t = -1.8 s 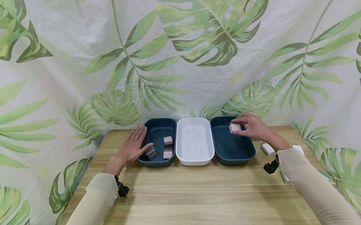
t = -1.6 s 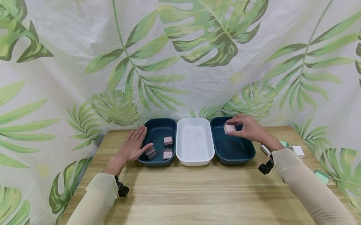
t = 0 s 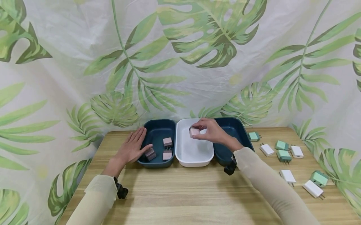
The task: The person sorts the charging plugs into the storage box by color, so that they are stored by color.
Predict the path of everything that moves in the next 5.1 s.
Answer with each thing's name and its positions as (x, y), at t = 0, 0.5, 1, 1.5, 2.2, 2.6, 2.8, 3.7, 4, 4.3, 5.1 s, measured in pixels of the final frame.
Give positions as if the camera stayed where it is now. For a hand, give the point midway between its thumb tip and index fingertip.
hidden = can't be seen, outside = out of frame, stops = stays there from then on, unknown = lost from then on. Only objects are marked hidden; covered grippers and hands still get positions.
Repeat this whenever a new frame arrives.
pink charging plug: (195, 133) (185, 131) (178, 131) (173, 130) (171, 128) (170, 129) (168, 133) stops
right hand: (186, 132) (177, 132) (169, 130) (165, 129) (163, 127) (163, 127) (164, 127) (170, 130) (177, 131) (185, 134) (213, 140)

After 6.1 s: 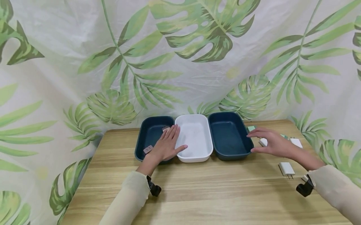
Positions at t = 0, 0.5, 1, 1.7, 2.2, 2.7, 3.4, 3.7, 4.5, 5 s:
green charging plug: (283, 148) (283, 148) (283, 148) (283, 148) (282, 150) (284, 151) (283, 148) (281, 143) (262, 136) (246, 133)
right hand: (241, 144) (254, 144) (263, 145) (270, 148) (272, 150) (273, 150) (272, 147) (271, 143) (252, 136) (236, 134)

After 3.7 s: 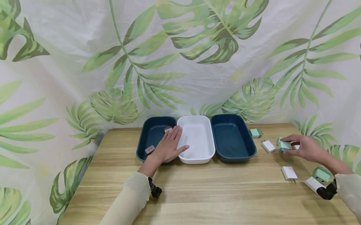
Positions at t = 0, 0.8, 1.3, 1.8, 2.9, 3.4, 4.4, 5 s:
green charging plug: (285, 146) (266, 139) (250, 136) (235, 134) (213, 131) (206, 130) (198, 129) (194, 135)
right hand: (274, 146) (255, 139) (239, 136) (225, 135) (203, 131) (196, 130) (188, 129) (189, 127)

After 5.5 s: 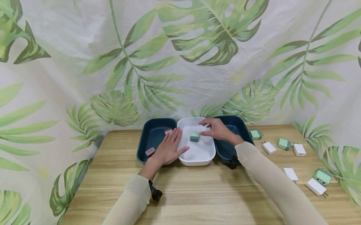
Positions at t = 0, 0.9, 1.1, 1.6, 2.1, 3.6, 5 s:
right hand: (192, 129) (208, 130) (211, 130) (224, 130) (235, 129) (245, 134) (247, 134)

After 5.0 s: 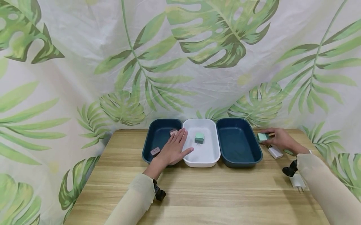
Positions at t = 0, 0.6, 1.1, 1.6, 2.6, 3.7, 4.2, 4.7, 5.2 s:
green charging plug: (262, 137) (263, 133) (261, 131) (252, 131) (231, 132) (210, 133) (208, 136) (207, 139) (206, 145)
right hand: (253, 137) (254, 133) (251, 130) (244, 131) (223, 133) (202, 134) (199, 136) stops

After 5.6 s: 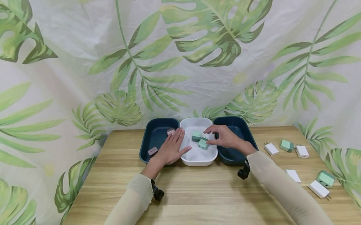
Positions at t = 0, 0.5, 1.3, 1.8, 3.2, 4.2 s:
right hand: (198, 138) (204, 139) (222, 140) (234, 140) (266, 141) (272, 146)

